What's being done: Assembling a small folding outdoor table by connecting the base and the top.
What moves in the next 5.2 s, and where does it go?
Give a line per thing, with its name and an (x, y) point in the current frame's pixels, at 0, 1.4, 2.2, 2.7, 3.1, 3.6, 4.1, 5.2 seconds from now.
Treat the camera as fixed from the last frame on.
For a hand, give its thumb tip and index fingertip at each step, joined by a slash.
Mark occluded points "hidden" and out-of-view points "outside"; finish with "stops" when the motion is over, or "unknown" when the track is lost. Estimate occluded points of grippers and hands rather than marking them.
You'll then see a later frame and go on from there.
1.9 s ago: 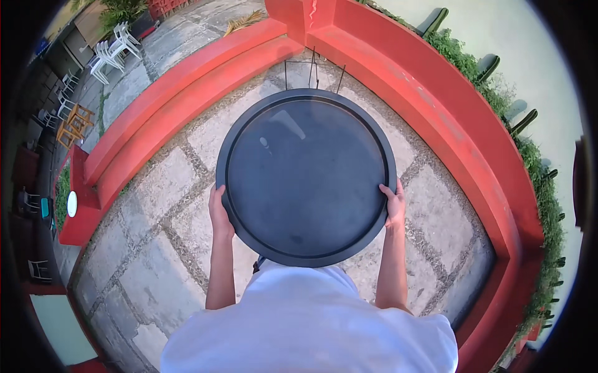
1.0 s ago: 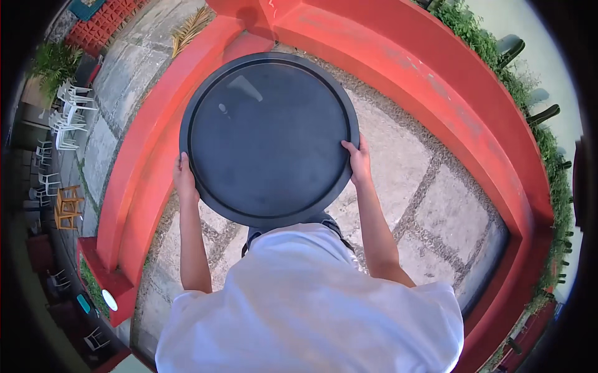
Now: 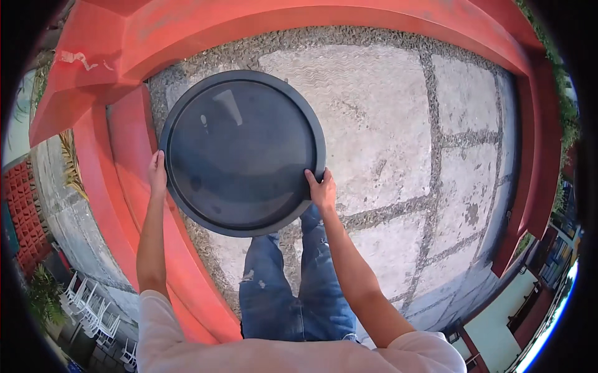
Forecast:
round black tray tabletop: (242, 153) (276, 135) (251, 135) (256, 147) (252, 146) (251, 148) (279, 149) (269, 157)
left hand: (158, 152)/(161, 149) (286, 54)/(272, 60) (196, 188)/(202, 186) (215, 209)/(219, 204) (206, 210)/(215, 211) (189, 189)/(173, 190) (269, 75)/(259, 70) (256, 89)/(264, 76)
right hand: (308, 170)/(318, 172) (308, 175)/(306, 180) (336, 108)/(338, 104) (330, 121)/(333, 118) (322, 129)/(324, 133) (314, 148)/(320, 146) (308, 179)/(313, 171) (285, 224)/(286, 219)

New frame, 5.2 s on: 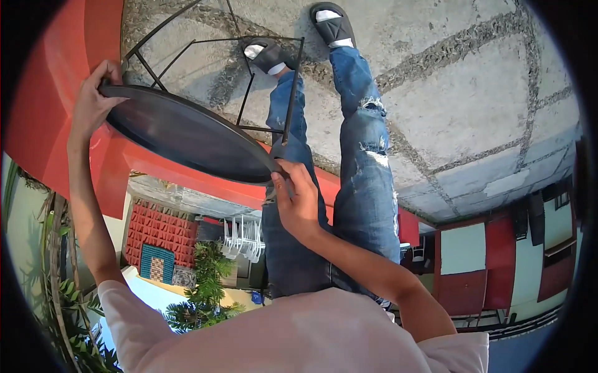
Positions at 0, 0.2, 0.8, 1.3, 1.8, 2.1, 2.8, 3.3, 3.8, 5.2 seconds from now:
round black tray tabletop: (193, 135) (201, 124) (204, 118) (192, 120) (199, 115) (198, 113) (174, 118) (170, 119) (170, 119) (199, 107)
black metal folding table base: (229, 75) (229, 75) (240, 55) (235, 61) (251, 59) (234, 42) (185, 28) (182, 28) (174, 26) (147, 35)
left hand: (125, 95)/(112, 85) (140, 77)/(121, 54) (145, 70)/(138, 44) (307, 153)/(253, 135) (292, 144)/(273, 126) (299, 144)/(281, 125) (134, 78)/(121, 77) (129, 83)/(126, 81) (128, 70)/(132, 78) (177, 163)/(181, 154)
right hand: (276, 175)/(277, 164) (283, 163)/(292, 150) (307, 131)/(295, 143) (285, 124)/(281, 129) (282, 125)/(281, 131) (309, 109)/(313, 106) (148, 33)/(145, 32) (147, 47)/(167, 50) (137, 45)/(169, 50) (159, 57)/(165, 34)

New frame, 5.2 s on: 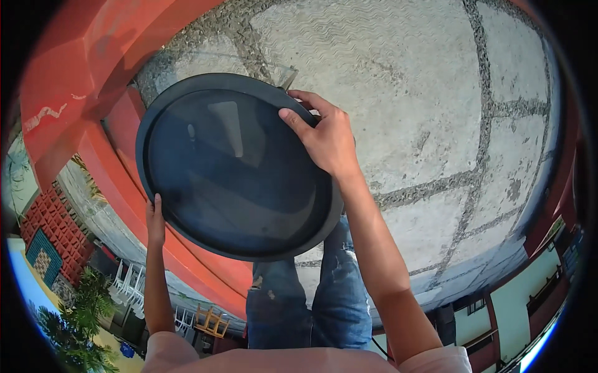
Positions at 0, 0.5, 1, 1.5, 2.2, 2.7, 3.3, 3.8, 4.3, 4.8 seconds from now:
round black tray tabletop: (238, 167) (238, 171) (244, 164) (234, 175) (226, 180) (227, 184) (223, 213) (227, 217) (223, 217) (202, 244)
black metal folding table base: (288, 79) (288, 79) hidden hidden (215, 127) (235, 139) (266, 123) (292, 111) (296, 112) (300, 109)
left hand: (156, 196)/(160, 188) (159, 193)/(159, 189) (197, 225)/(211, 212) (217, 224)/(233, 216) (237, 219)/(241, 211) (233, 213)/(238, 204) (234, 221)/(236, 213) (229, 230)/(231, 223) stops
right hand: (287, 111)/(296, 94) (337, 211)/(331, 209) (341, 176)/(360, 158) (164, 132)/(183, 105) (165, 116)/(180, 105) (162, 114)/(172, 100) (186, 183)/(173, 174) (185, 199)/(165, 182) (184, 204)/(160, 184) (206, 253)/(201, 250)

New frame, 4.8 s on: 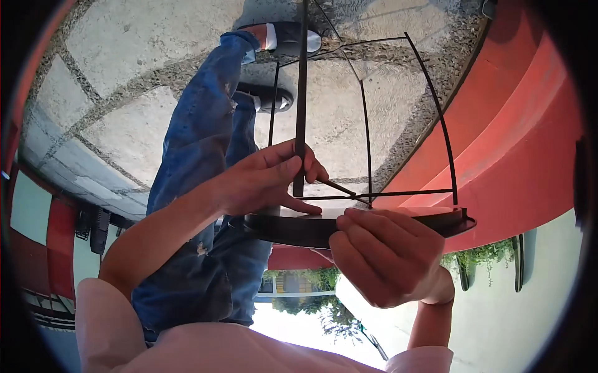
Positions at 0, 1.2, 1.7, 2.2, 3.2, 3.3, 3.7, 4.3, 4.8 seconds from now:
round black tray tabletop: (350, 227) (334, 197) (408, 178) (393, 154) (399, 156) (400, 156) (415, 168) (423, 196) (423, 213)
black metal folding table base: (352, 121) (348, 117) (342, 23) hidden hidden hidden hidden hidden (327, 28)
left hand: (299, 162)/(311, 168) (298, 181)/(308, 178) (212, 94)/(243, 93) (201, 24)/(233, 29) (467, 107)/(451, 104) (467, 107)/(452, 105) (474, 103)/(460, 103) (460, 141)/(446, 135) (449, 172)/(441, 171)
right hand: (339, 245)/(346, 236) (338, 201)/(345, 197) (479, 161)/(482, 154) (482, 128)/(479, 102) (485, 133)/(473, 117) (484, 132)/(473, 117) (489, 142)/(479, 128) (469, 171)/(469, 156) (452, 194)/(457, 185)

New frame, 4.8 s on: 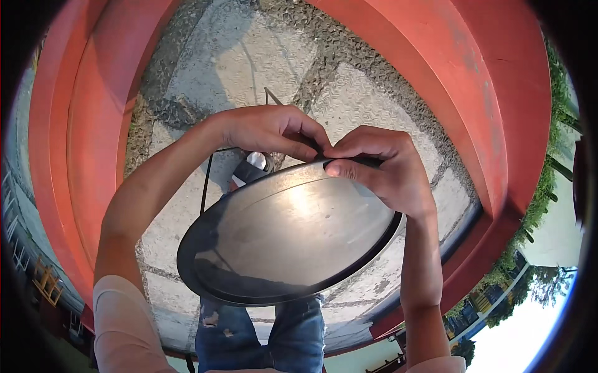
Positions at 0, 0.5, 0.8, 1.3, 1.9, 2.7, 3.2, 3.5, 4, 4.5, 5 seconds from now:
round black tray tabletop: (290, 232) (289, 193) (307, 196) (289, 200) (348, 242) (313, 237) (317, 251) (327, 256) (321, 241) (282, 187) (302, 188)
black metal folding table base: (245, 149) (254, 149) (260, 149) (269, 149) (269, 149) (269, 149) (264, 154) (268, 150) (273, 154) hidden hidden
left hand: (314, 160)/(327, 159) (276, 106)/(288, 90) (244, 91)/(245, 66) (211, 67)/(207, 37) (384, 190)/(371, 181) (387, 176)/(378, 159) (384, 213)/(388, 200) (274, 286)/(296, 271) (272, 274)/(298, 261) (140, 180)/(154, 168) (176, 203)/(198, 191)
right hand: (333, 172)/(331, 156) (331, 113)/(339, 91) (390, 198)/(395, 194) (376, 213)/(372, 190) (346, 246)/(343, 231) (263, 279)/(270, 261) (285, 261)/(273, 244) (280, 252)/(277, 250) (284, 256)/(272, 249) (343, 237)/(337, 226) (371, 226)/(373, 216)

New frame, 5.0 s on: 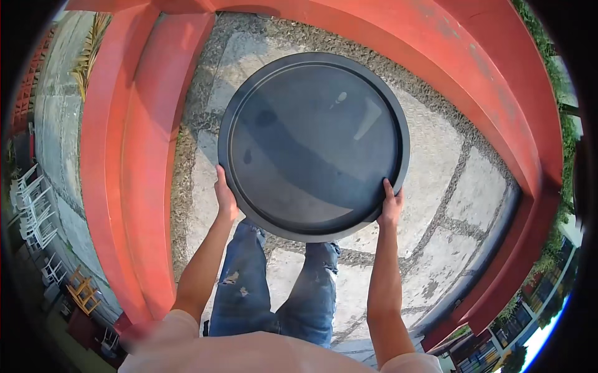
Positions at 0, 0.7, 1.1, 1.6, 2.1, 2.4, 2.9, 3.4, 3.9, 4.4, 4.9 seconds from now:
round black tray tabletop: (314, 147) (314, 134) (316, 133) (299, 121) (302, 122) (328, 137) (329, 135) (352, 142) (383, 163) (362, 157) (350, 152)
left hand: (214, 166)/(233, 163) (219, 147)/(233, 154) (222, 141)/(241, 158) (204, 136)/(221, 158) (200, 137)/(219, 140) (226, 145)/(244, 148) (226, 143)/(247, 149) (259, 145)/(276, 169) (302, 165)/(309, 189) (274, 167)/(290, 185) (252, 156)/(270, 165)
right hand: (385, 180)/(388, 174) (388, 163)/(392, 165) (393, 162)/(396, 163) (379, 147)/(384, 149) (381, 147)/(383, 154) (399, 169)/(399, 174) (400, 163)/(399, 166) (419, 170)/(418, 170) (436, 192)/(435, 191) (426, 182)/(424, 182) (413, 180)/(410, 182)

